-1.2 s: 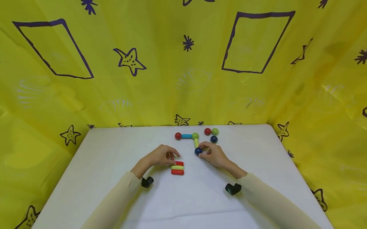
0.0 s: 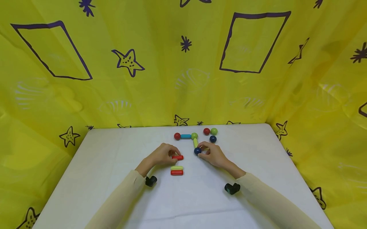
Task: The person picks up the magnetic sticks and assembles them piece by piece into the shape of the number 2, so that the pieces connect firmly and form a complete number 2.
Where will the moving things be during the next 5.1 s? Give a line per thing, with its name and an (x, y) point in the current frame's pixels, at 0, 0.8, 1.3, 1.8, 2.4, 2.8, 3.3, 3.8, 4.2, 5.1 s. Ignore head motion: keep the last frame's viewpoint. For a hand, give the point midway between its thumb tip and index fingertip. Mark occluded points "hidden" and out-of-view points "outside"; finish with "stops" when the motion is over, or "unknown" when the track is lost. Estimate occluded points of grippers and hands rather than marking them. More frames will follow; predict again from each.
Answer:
red magnetic stick: (178, 158) (186, 150) (189, 151) stops
left hand: (182, 159) (190, 153) (192, 152) (193, 152) (191, 145) (189, 140) (198, 130) (210, 131) (212, 133) (207, 130)

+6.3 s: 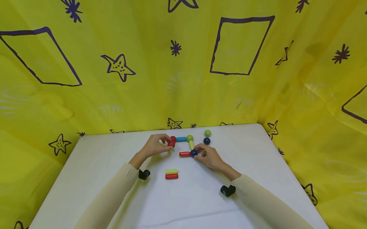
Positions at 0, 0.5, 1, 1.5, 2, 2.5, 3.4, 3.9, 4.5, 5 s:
right hand: (197, 154) (196, 153) (195, 150) (194, 149) (194, 148) (194, 148) (194, 148) (194, 147) (182, 158) (174, 168)

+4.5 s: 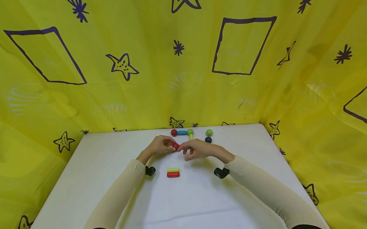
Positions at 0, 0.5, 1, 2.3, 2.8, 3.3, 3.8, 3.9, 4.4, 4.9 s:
yellow-green magnetic stick: (173, 170) (173, 170) (173, 170) (185, 164) (191, 162) (189, 160) (182, 157) (181, 157) (179, 155) (178, 155)
right hand: (184, 156) (176, 166) (173, 171) (186, 164) (193, 162) (190, 159) (184, 156) (183, 156) (180, 153) (179, 153)

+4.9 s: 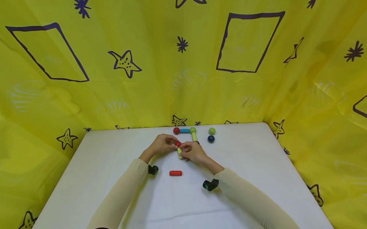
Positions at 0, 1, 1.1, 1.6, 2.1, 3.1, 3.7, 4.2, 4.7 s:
right hand: (182, 152) (181, 153) (181, 153) (190, 149) (203, 143) (215, 139) stops

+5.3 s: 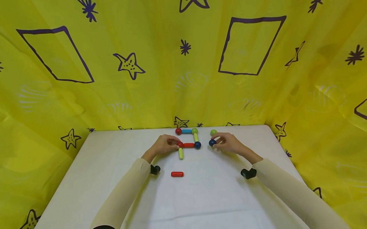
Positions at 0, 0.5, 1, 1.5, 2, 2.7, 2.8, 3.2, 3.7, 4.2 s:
dark blue magnetic ball: (212, 143) (212, 147) (208, 148) (199, 150) (188, 155) (183, 160) stops
right hand: (215, 144) (216, 148) (212, 149) (202, 151) (191, 156) (185, 161) stops

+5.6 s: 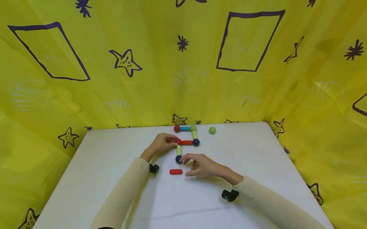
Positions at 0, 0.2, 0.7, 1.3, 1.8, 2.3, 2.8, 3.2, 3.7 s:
red magnetic stick: (176, 172) (176, 172) (176, 173) (176, 175) (177, 174) (187, 164) (198, 159) (198, 158) (193, 155)
right hand: (185, 170) (182, 172) (176, 175) (175, 176) (178, 175) (188, 165) (199, 159) (199, 158) (194, 155)

